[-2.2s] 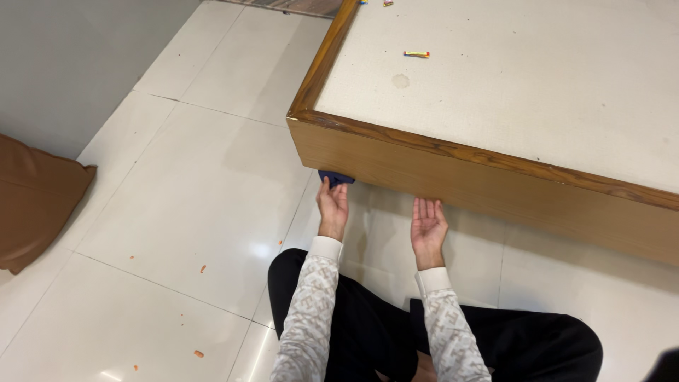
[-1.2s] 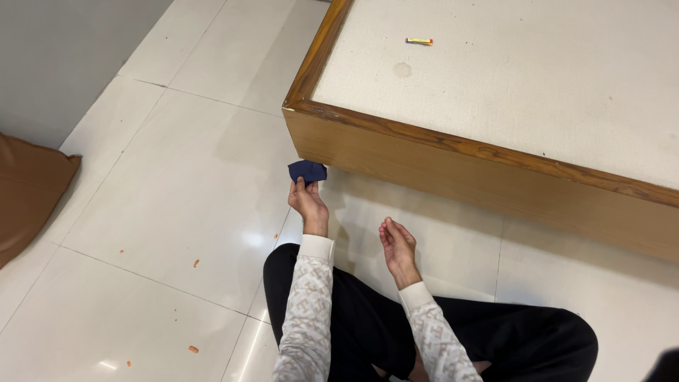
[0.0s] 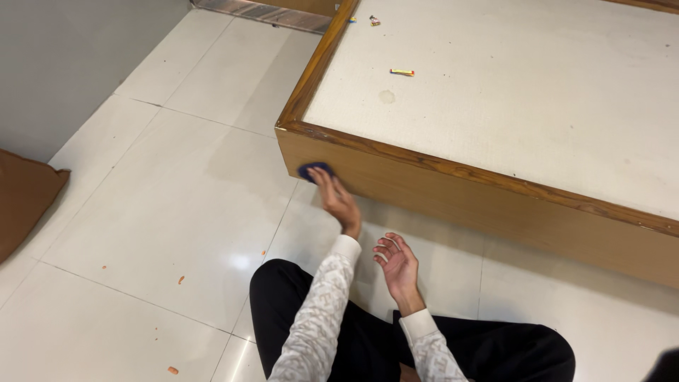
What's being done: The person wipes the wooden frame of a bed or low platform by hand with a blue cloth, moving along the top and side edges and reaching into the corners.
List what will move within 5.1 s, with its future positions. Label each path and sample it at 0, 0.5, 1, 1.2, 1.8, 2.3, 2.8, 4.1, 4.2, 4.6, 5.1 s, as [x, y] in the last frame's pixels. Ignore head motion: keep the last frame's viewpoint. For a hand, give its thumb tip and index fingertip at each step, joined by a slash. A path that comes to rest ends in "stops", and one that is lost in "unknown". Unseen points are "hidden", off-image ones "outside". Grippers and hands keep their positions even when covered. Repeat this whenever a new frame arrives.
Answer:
dark blue cloth: [315, 171] [305, 165] [295, 158] [301, 151] [276, 163] [278, 162] [278, 158] [289, 165] [285, 143] [296, 138] [301, 136]
left hand: [331, 178]/[316, 168] [332, 174]/[304, 160] [326, 172]/[295, 153] [310, 177]/[301, 156] [278, 192]/[279, 179] [277, 191]/[288, 177] [278, 192]/[291, 178] [281, 191]/[291, 176] stops
right hand: [401, 239]/[389, 236] [402, 233]/[394, 232] [332, 200]/[328, 189] [304, 177]/[292, 163] [289, 183]/[268, 168] [291, 179]/[270, 166] [290, 179]/[271, 161] [302, 179]/[277, 162] [298, 168]/[273, 143] [297, 162]/[298, 122] [304, 158]/[299, 123]

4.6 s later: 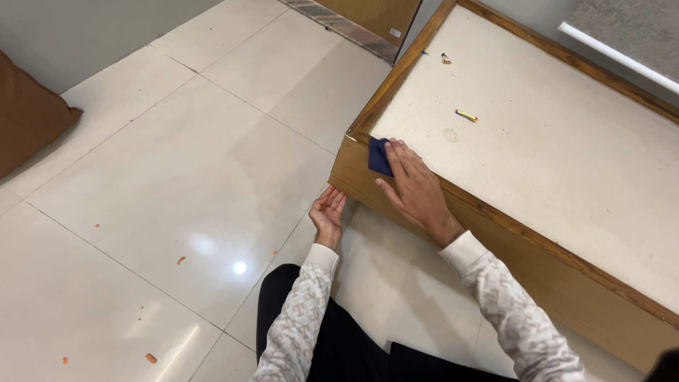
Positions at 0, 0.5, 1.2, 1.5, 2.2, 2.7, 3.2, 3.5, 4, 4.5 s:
dark blue cloth: [382, 156] [384, 155] [361, 168] [374, 176] [395, 191] [412, 210] [393, 212] [444, 222] [449, 216] [411, 167]
right hand: [376, 179]/[388, 142] [379, 176]/[387, 143] [365, 190]/[353, 167] [377, 202]/[365, 178] [397, 210]/[385, 186] [409, 228]/[399, 207] [398, 229]/[387, 210] [432, 240]/[433, 220] [437, 230]/[439, 210] [380, 175]/[408, 152]

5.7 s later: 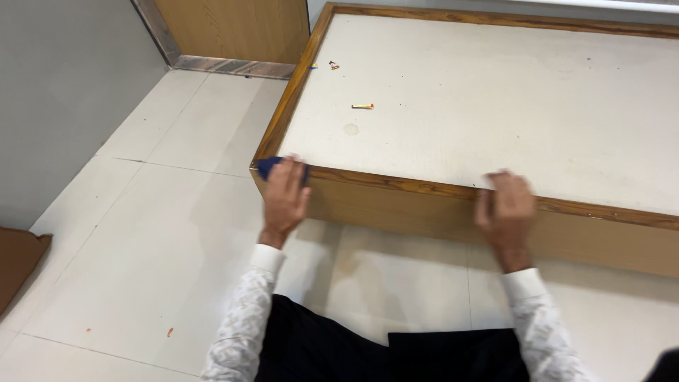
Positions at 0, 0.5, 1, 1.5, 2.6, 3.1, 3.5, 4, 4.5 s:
dark blue cloth: [280, 169] [324, 170] [379, 178] [359, 177] [434, 186] [462, 191] [466, 195] [426, 187] [538, 204]
left hand: [309, 186]/[300, 158] [345, 191]/[337, 161] [401, 201]/[386, 169] [382, 197]/[361, 165] [434, 206]/[438, 192] [385, 197]/[384, 173] stops
right hand: [487, 188]/[489, 178] [518, 182]/[514, 185] [418, 194]/[422, 178] [423, 199]/[429, 178] [444, 211]/[443, 186] [456, 205]/[465, 186] [474, 202]/[470, 190] [430, 200]/[427, 184] [554, 212]/[542, 199]

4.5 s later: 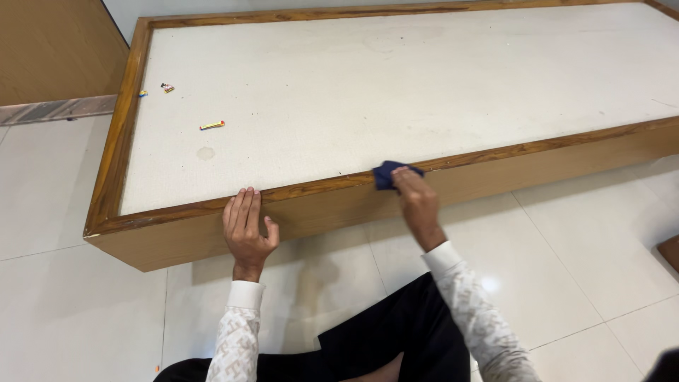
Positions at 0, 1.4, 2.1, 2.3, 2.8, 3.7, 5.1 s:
dark blue cloth: [395, 175] [423, 169] [438, 166] [373, 182] [401, 188] [394, 200] [357, 215]
left hand: [264, 216]/[256, 191] [263, 213]/[258, 189] [264, 215]/[259, 191] [265, 218]/[259, 193] [267, 230]/[258, 199] [271, 229]/[258, 199] [286, 256]/[290, 225]
right hand: [408, 178]/[396, 171] [431, 173]/[425, 163] [444, 172]/[439, 160] [379, 187]/[371, 179] [407, 197]/[403, 186] [391, 206]/[386, 201] [364, 220]/[357, 216]

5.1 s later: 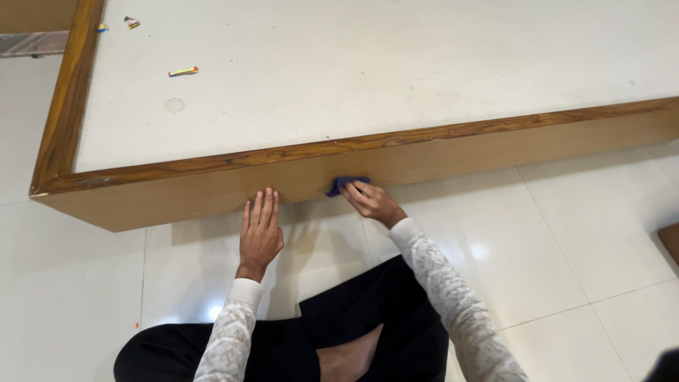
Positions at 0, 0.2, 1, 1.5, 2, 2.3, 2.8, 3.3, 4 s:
dark blue cloth: [347, 186] [371, 187] [335, 169] [343, 170] [325, 195] [310, 170] [303, 188] [284, 201] [205, 187]
left hand: [269, 225]/[273, 193] [272, 226]/[278, 194] [267, 229]/[273, 198] [248, 236]/[253, 205] [245, 236]/[254, 205] [247, 237]/[252, 206] [245, 240]/[246, 207] [242, 242]/[239, 207] [234, 242]/[211, 212]
right hand: [354, 191]/[347, 187] [374, 198]/[365, 191] [337, 178]/[332, 175] [353, 178]/[345, 176] [330, 203]/[321, 199] [313, 179]/[308, 177] [313, 195]/[300, 191] [291, 210]/[282, 205] [226, 196]/[209, 187]

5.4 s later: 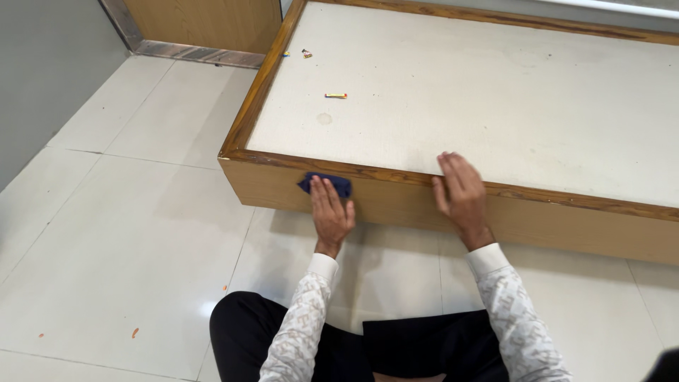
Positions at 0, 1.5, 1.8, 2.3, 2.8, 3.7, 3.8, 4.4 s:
dark blue cloth: [325, 186] [285, 206] [311, 191] [290, 182] [320, 181] [336, 171] [351, 173] [367, 170]
left hand: [350, 200]/[328, 179] [307, 205]/[275, 205] [329, 199]/[297, 190] [319, 188]/[289, 176] [344, 194]/[321, 176] [352, 187]/[341, 161] [363, 189]/[357, 165] [371, 184]/[379, 165]
right hand: [436, 172]/[439, 154] [431, 178]/[433, 168] [431, 176]/[435, 164] [399, 157]/[400, 161] [395, 157]/[400, 167] [392, 157]/[399, 169] [391, 158]/[397, 168] [390, 165]/[393, 167]

